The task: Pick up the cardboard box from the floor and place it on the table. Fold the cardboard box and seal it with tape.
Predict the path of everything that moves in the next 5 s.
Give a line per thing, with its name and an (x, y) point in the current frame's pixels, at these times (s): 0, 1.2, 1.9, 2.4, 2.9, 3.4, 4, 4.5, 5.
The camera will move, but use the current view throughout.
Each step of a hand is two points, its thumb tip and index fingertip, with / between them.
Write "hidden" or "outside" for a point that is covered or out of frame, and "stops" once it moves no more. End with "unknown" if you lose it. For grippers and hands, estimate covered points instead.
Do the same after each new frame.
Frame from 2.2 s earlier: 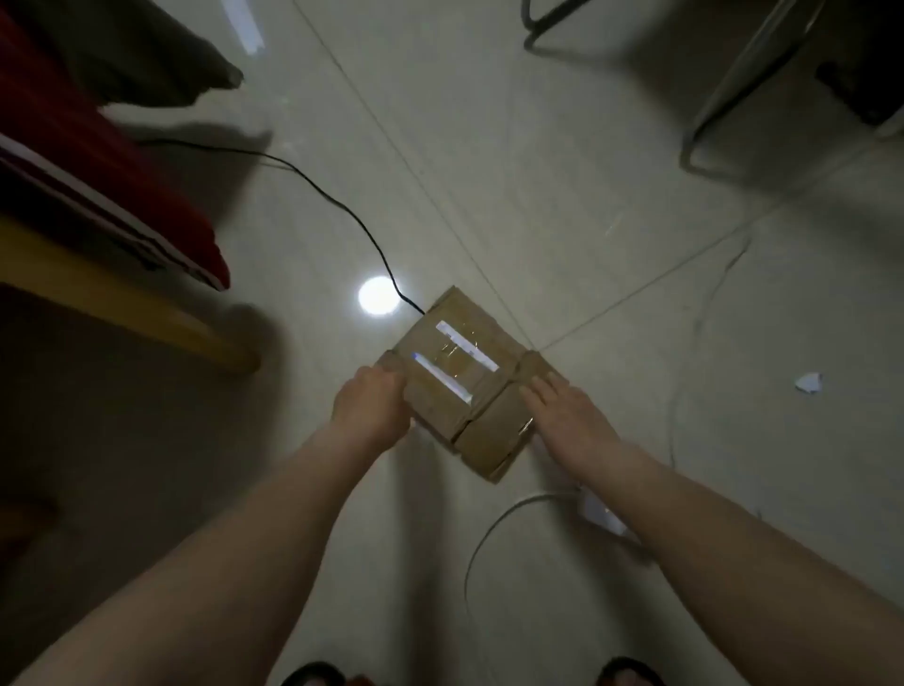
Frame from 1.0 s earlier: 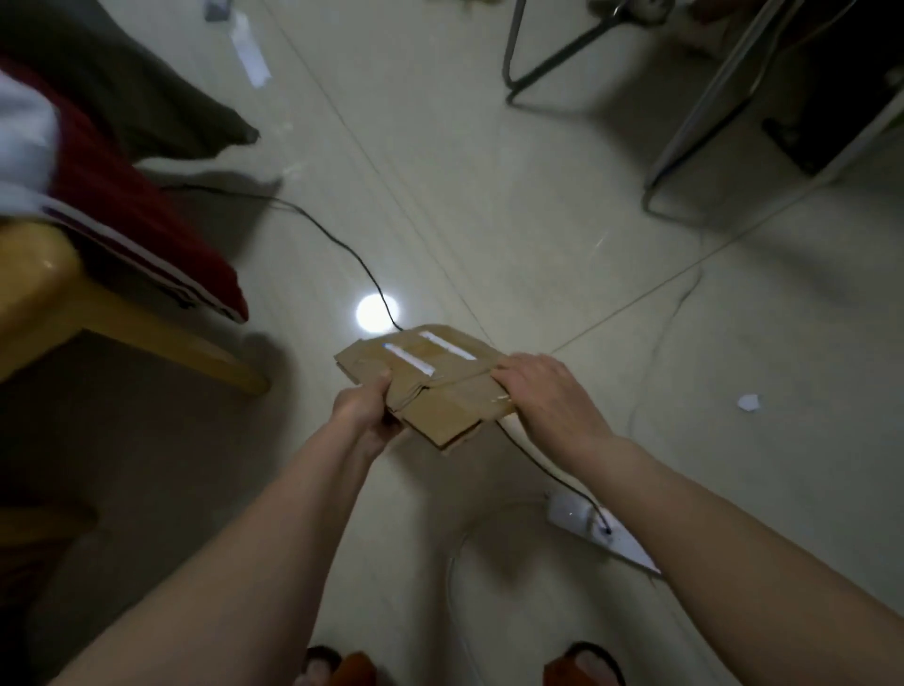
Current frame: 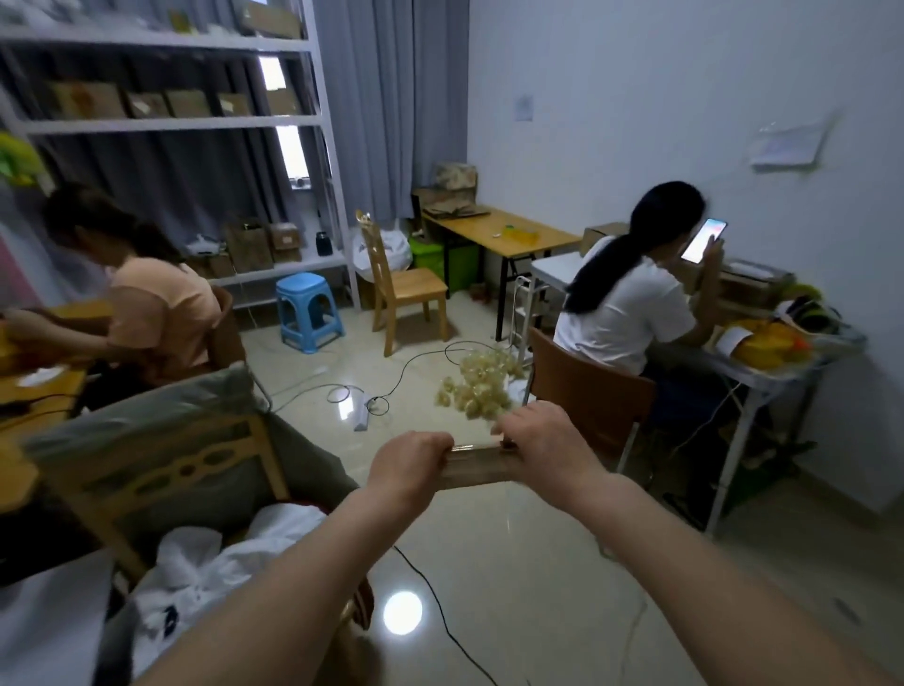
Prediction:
small brown cardboard box: (476, 465) (489, 341) (480, 307) (451, 269) (446, 232) (431, 236) (413, 217) (432, 201) (453, 191)
left hand: (439, 451)/(447, 455) (475, 322)/(486, 276) (449, 297)/(457, 301) (433, 265)/(441, 262) (444, 247)/(447, 231) (427, 241)/(421, 233) (399, 216)/(398, 218) (422, 197)/(421, 197) (451, 186)/(455, 186)
right hand: (502, 445)/(487, 430) (505, 329)/(498, 323) (514, 286)/(508, 282) (463, 263)/(469, 248) (440, 230)/(444, 235) (435, 226)/(432, 224) (425, 211)/(423, 210) (447, 201)/(452, 200) (454, 186)/(454, 189)

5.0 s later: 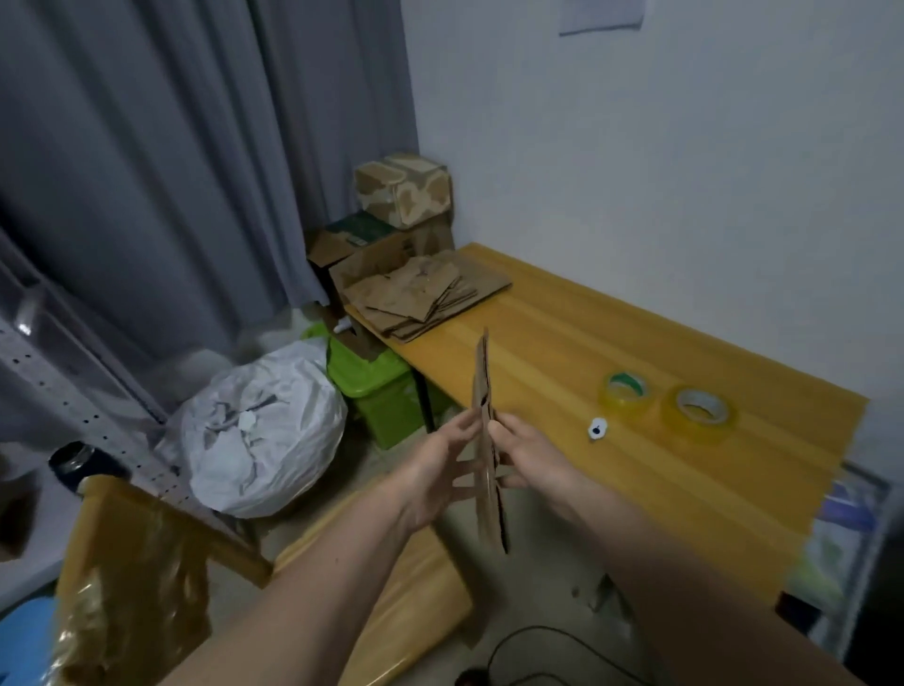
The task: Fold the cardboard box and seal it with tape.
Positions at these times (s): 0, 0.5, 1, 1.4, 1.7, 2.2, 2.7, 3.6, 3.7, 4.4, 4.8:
small brown cardboard box: (486, 441) (504, 353) (528, 314) (562, 285) (582, 268) (557, 263) (557, 283) (559, 293) (559, 293) (559, 288) (556, 305)
left hand: (477, 426)/(487, 407) (484, 350)/(508, 333) (522, 310)/(535, 294) (552, 286)/(564, 264) (584, 260)/(587, 249) (562, 258)/(573, 253) (539, 278)/(546, 280) (545, 284)/(549, 283) (545, 288)/(548, 285) (549, 256)/(563, 285) (546, 265)/(561, 296)
right hand: (488, 419)/(480, 407) (507, 328)/(497, 331) (535, 288)/(522, 294) (568, 264)/(556, 265) (589, 253)/(578, 254) (571, 261)/(562, 254) (580, 281)/(577, 282) (575, 299)/(579, 300) (570, 300)/(575, 301) (580, 284)/(580, 304) (581, 293)/(575, 310)

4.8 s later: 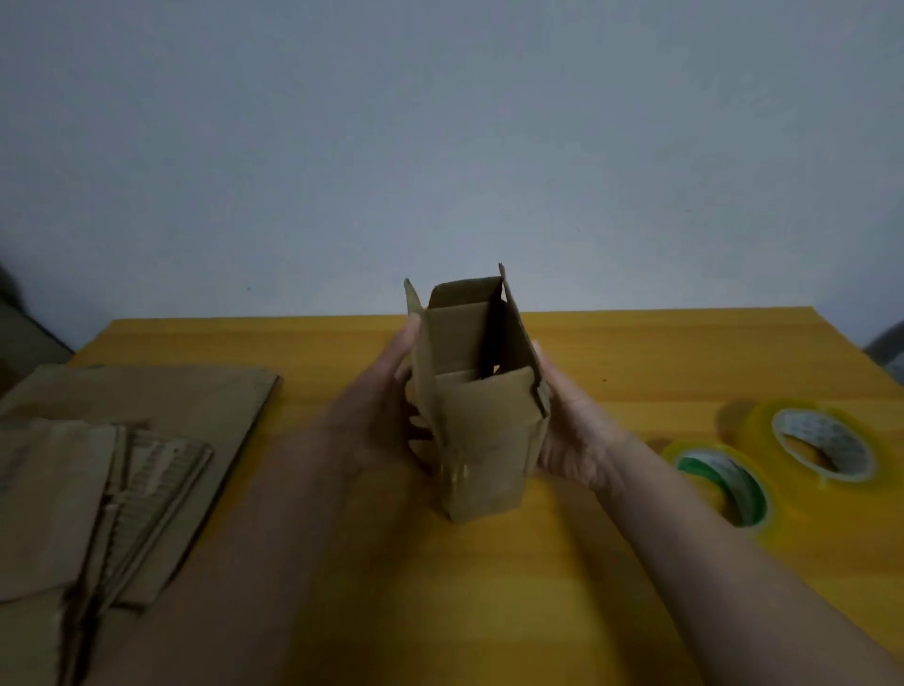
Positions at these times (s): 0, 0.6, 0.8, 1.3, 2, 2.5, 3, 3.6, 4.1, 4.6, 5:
small brown cardboard box: (477, 403) (467, 564) (475, 572) (490, 556) (477, 585) (481, 594) (478, 598) (482, 606) (488, 611) (490, 601) (505, 639)
left hand: (427, 322)/(473, 375) (436, 556)/(449, 499) (424, 572)/(432, 479) (459, 465)/(429, 426) (446, 550)/(417, 461) (393, 535)/(422, 443) (480, 632)/(406, 468) (485, 655)/(347, 465) outside/(470, 521) (542, 683)/(473, 520) outside/(493, 592)
right hand: (526, 349)/(487, 381) (514, 522)/(464, 547) (528, 509)/(479, 587) (517, 444)/(529, 406) (523, 531)/(506, 421) (527, 535)/(505, 433) (500, 480)/(489, 423) (463, 626)/(474, 488) (480, 595)/(491, 454) (496, 553)/(513, 472) (509, 614)/(480, 530)

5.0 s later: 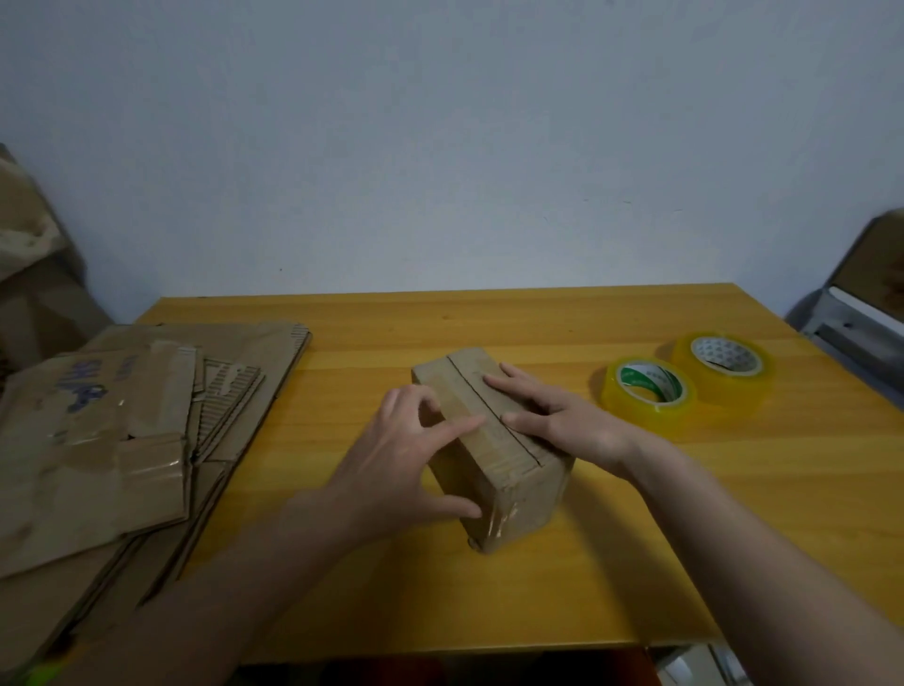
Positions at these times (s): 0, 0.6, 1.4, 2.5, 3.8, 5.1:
small brown cardboard box: (494, 446) (505, 445) (523, 440) (502, 454) (502, 454) (517, 452)
yellowish tape roll with green core: (648, 392) (648, 392) (644, 390) (517, 382) (506, 352) (513, 362)
left hand: (483, 512)/(485, 401) (524, 469)/(485, 374) (559, 433)/(538, 370) (458, 363)/(462, 370) (376, 393)/(385, 400) (511, 441)/(450, 355)
right hand: (496, 414)/(476, 374) (538, 375)/(536, 363) (638, 400)/(630, 369) (532, 437)/(527, 385) (535, 341)/(545, 317) (530, 352)/(541, 330)

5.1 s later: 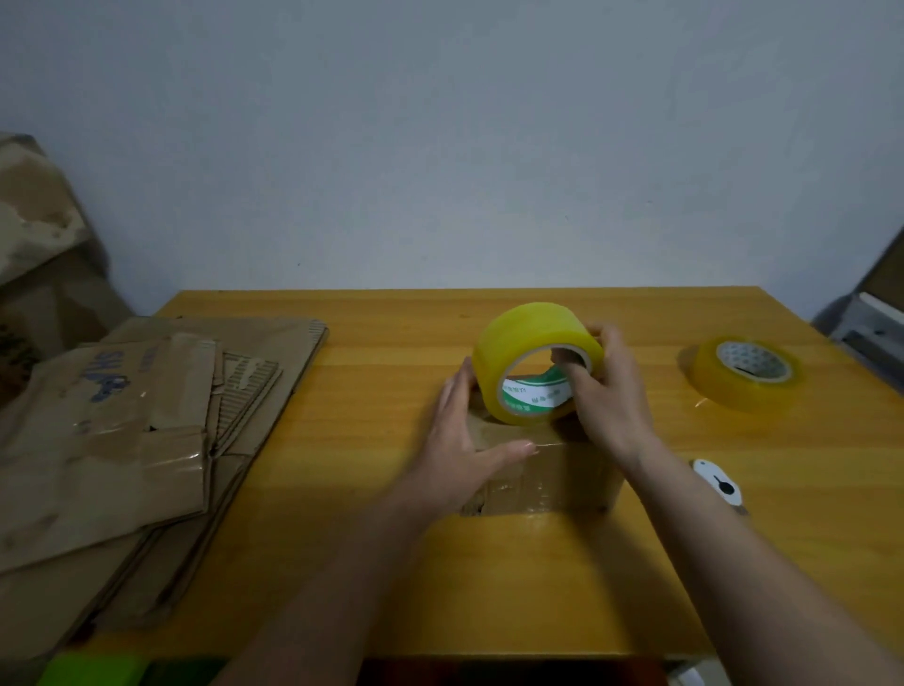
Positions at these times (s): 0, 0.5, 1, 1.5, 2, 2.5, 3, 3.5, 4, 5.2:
small brown cardboard box: (540, 455) (545, 451) (544, 448) (551, 436) (524, 403) (520, 374) (522, 372) (532, 368) (523, 363) (552, 367)
yellowish tape roll with green core: (537, 364) (562, 358) (586, 359) (681, 390) (643, 433) (573, 495) stops
small white box cutter: (719, 482) (719, 482) (719, 482) (719, 482) (719, 482) (719, 482) (657, 452) (633, 406) (571, 396) (629, 458)
left hand: (534, 444)/(472, 355) (528, 439)/(477, 355) (581, 455)/(501, 350) (578, 456)/(499, 345) (535, 410)/(554, 365) (516, 383)/(532, 357) (562, 431)/(534, 354) (573, 434)/(543, 353) (553, 426)/(518, 354) (549, 433)/(536, 360)
right hand: (554, 353)/(567, 331) (582, 346)/(586, 336) (607, 359)/(615, 342) (720, 383)/(708, 340) (652, 447)/(657, 418) (574, 451)/(563, 479) (643, 433)/(636, 459) (633, 409)/(638, 411) (571, 396)/(575, 393) (633, 453)/(631, 439)

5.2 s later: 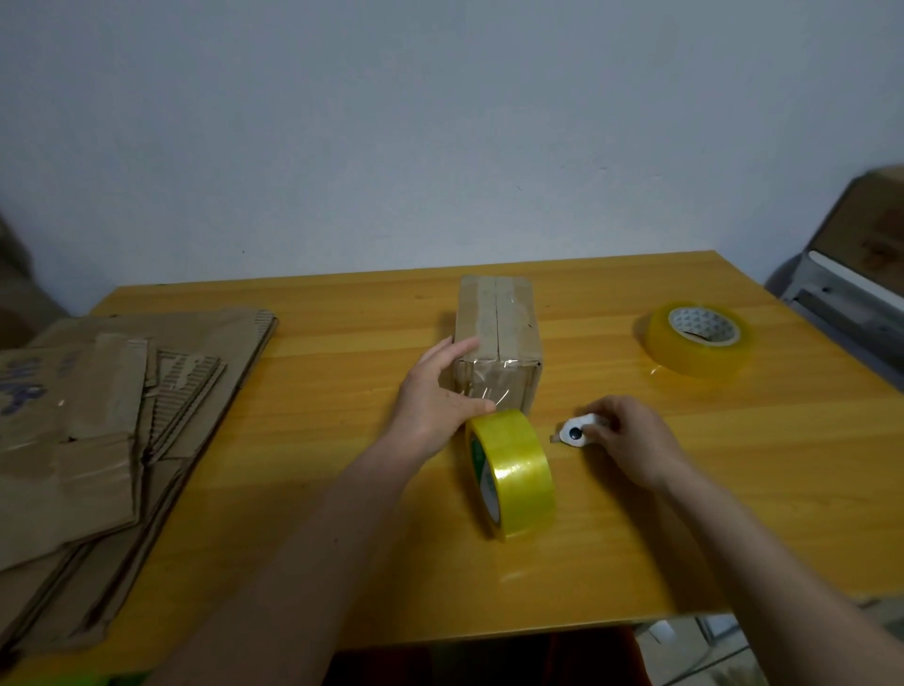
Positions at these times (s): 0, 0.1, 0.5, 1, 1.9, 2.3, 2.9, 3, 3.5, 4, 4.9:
small brown cardboard box: (499, 344) (500, 342) (490, 341) (492, 343) (469, 389) (463, 393) (475, 403) (478, 407) (467, 399) (460, 391) (446, 452)
yellowish tape roll with green core: (510, 471) (510, 471) (506, 466) (517, 482) (376, 363) (367, 357) (369, 347) (367, 346) (364, 352) (333, 417) (462, 358)
left hand: (496, 412)/(481, 338) (498, 412)/(483, 336) (486, 406)/(426, 328) (481, 416)/(477, 399) (458, 367)/(427, 310) (467, 397)/(412, 318) (472, 413)/(406, 306) (471, 415)/(407, 305) (466, 408)/(392, 304) (347, 365)/(302, 296) (384, 303)/(361, 247)
right hand: (586, 425)/(585, 410) (571, 385)/(581, 357) (487, 367)/(479, 324) (474, 363)/(481, 326) (486, 423)/(462, 365) (461, 374)/(444, 350) (424, 317)/(441, 322) (423, 311)/(448, 332) (450, 349)/(448, 316) (451, 417)/(452, 354) (467, 403)/(519, 332)

